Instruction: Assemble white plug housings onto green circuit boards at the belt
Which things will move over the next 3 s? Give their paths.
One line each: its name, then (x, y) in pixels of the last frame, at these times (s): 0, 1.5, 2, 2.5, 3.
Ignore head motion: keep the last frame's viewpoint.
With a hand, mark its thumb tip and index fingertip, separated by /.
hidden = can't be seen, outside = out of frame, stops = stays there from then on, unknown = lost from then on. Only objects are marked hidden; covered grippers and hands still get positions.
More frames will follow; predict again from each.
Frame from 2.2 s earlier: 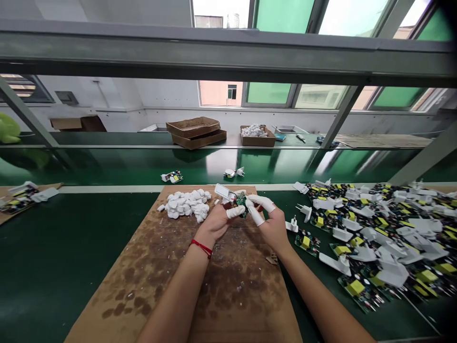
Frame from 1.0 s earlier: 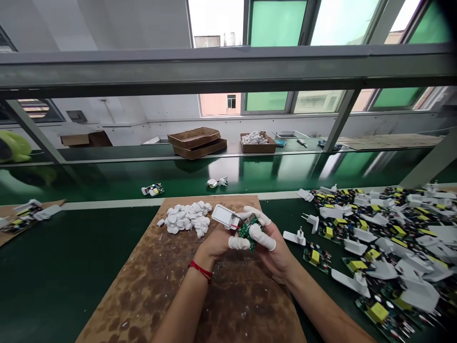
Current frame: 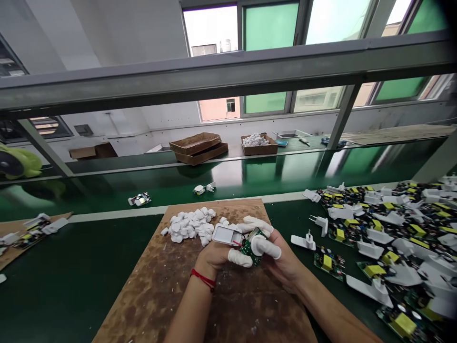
green circuit board with white plug: (245, 245) (250, 235) stops
white putty piece: (256, 245) (258, 231) (259, 230) (257, 227) (256, 229)
left hand: (256, 268)/(266, 224) (260, 247)/(260, 208) (258, 243)/(259, 210) (259, 238)/(258, 209) (260, 243)/(259, 211)
right hand: (256, 242)/(248, 223) (256, 222)/(246, 212) (265, 216)/(248, 211) (256, 221)/(250, 207) (256, 228)/(250, 205)

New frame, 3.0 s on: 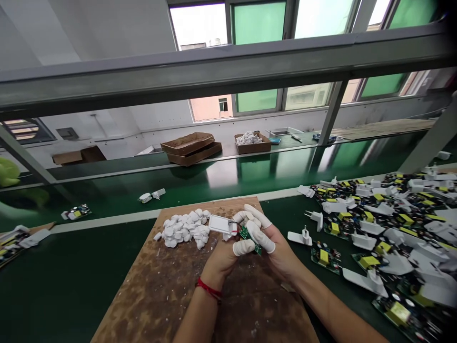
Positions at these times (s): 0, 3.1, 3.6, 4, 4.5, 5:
green circuit board with white plug: (245, 233) (225, 223) (224, 221) (223, 220) (241, 230) (249, 240)
left hand: (256, 244)/(255, 210) (236, 214)/(233, 212) unknown

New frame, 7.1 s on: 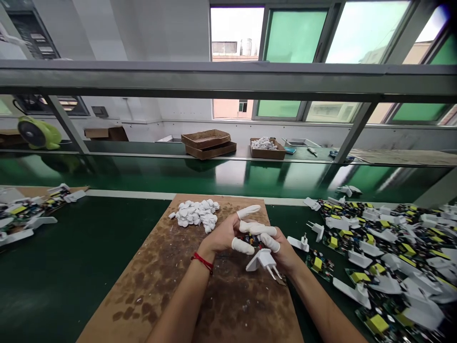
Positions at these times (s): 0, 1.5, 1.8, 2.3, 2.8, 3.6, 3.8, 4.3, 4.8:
green circuit board with white plug: (256, 242) (253, 237) (241, 262) (236, 196) (162, 191) stops
green circuit board with white plug: (318, 264) (318, 264) (318, 264) (318, 264) (291, 246) (258, 225) (251, 221) (202, 198) (229, 207)
left hand: (254, 262)/(262, 206) (265, 253)/(268, 217) (246, 266)/(261, 230) (226, 200)/(226, 190) (238, 214)/(240, 207) (265, 249)/(265, 216) (264, 235)/(260, 221) (194, 187)/(215, 190) (229, 200)/(238, 204)
right hand: (260, 237)/(248, 234) (261, 216)/(256, 226) (261, 215)/(252, 232) (276, 210)/(273, 206) (298, 230)/(293, 220) (275, 214)/(273, 209) (274, 212)/(272, 203) (239, 238)/(231, 228) (234, 232)/(231, 230)

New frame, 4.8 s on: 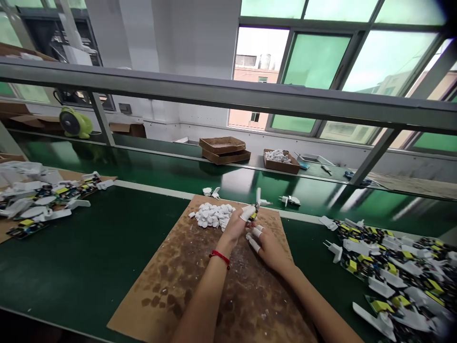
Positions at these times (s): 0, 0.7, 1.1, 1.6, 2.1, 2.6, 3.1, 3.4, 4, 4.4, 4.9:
green circuit board with white plug: (254, 212) (271, 232) (274, 233) (283, 229) (287, 228) stops
white putty piece: (256, 233) (273, 231) (276, 233) (279, 236) (285, 233) (283, 232) (283, 231) (285, 233) (283, 235) (283, 237) (284, 229)
left hand: (256, 206)/(261, 211) (268, 244)/(273, 211) (268, 244)/(274, 211) (277, 242)/(283, 213) (289, 244)/(280, 214) (291, 233)/(288, 228) (288, 230)/(280, 235) (291, 232)/(284, 235) (289, 229)/(284, 232) (291, 230)/(290, 233) (283, 222)/(281, 232)
right hand: (253, 238)/(248, 236) (278, 238)/(272, 231) (273, 236)/(269, 233) (277, 235)/(277, 213) (283, 235)/(287, 212) (284, 233)/(283, 212) (284, 232)/(282, 210) (287, 231)/(284, 215) (290, 229)/(279, 220) (288, 229)/(280, 219) (291, 227)/(282, 210)

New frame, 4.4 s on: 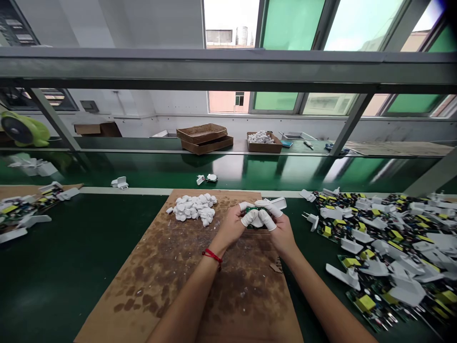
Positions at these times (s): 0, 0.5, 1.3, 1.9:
left hand: (261, 211)/(263, 214) (254, 205)/(256, 214) (265, 225)/(255, 211) (244, 198)/(252, 204)
right hand: (259, 211)/(253, 202) (262, 209)/(257, 192) (260, 212)/(253, 195) (250, 223)/(255, 193)

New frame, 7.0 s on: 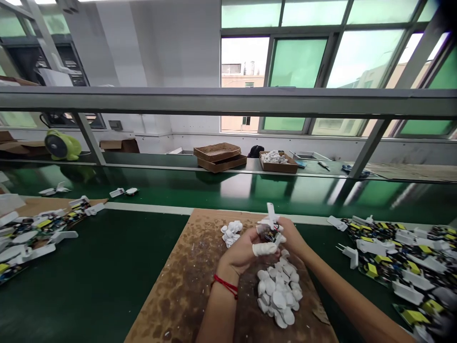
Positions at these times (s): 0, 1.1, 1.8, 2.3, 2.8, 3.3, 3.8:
green circuit board with white plug: (270, 232) (285, 243) (305, 261) (312, 283) (309, 275) (311, 279) (312, 287)
left hand: (282, 253)/(283, 233) (292, 258)/(277, 219) (304, 281)/(287, 219) (317, 315)/(304, 230) (309, 304)/(295, 221) (313, 317)/(299, 224) (313, 324)/(304, 229)
right hand: (268, 226)/(266, 229) (308, 232)/(304, 223) (313, 253)/(306, 244) (321, 277)/(310, 268) (333, 277)/(312, 262) (333, 288)/(325, 273) (329, 289)/(309, 281)

